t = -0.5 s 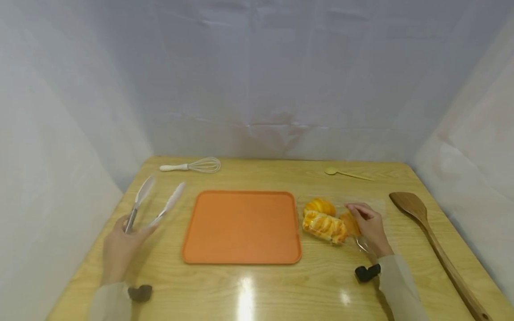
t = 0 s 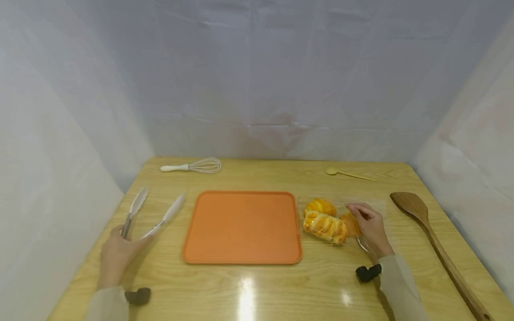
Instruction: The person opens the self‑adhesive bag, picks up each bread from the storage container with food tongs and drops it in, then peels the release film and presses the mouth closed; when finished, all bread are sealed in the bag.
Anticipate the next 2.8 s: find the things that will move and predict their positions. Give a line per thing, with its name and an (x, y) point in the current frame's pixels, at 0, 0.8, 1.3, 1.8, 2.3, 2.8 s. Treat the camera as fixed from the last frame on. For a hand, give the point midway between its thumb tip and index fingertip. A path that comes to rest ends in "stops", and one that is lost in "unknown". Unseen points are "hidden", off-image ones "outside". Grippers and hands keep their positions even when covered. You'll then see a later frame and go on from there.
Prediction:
left hand: (138, 229) (136, 230) (143, 223) (227, 222) (305, 245) unknown
right hand: (339, 205) (339, 205) (339, 204) (333, 193) (303, 183) unknown

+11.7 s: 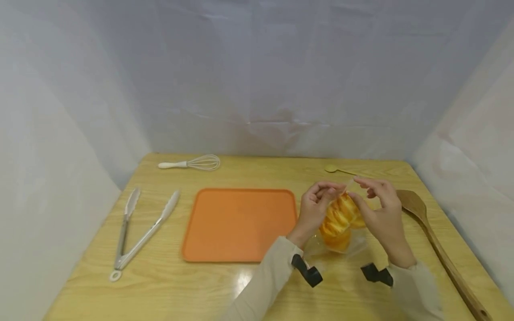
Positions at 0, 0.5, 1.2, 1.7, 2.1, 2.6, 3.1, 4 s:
thin translucent release film strip: hidden hidden hidden (377, 182) (424, 188) (430, 199) (440, 215) hidden
left hand: (328, 186) (327, 186) (325, 185) (324, 183) (313, 179) (305, 178) stops
right hand: (343, 186) (339, 186) (354, 180) (399, 179) (449, 185) (473, 206) (459, 212) (386, 218)

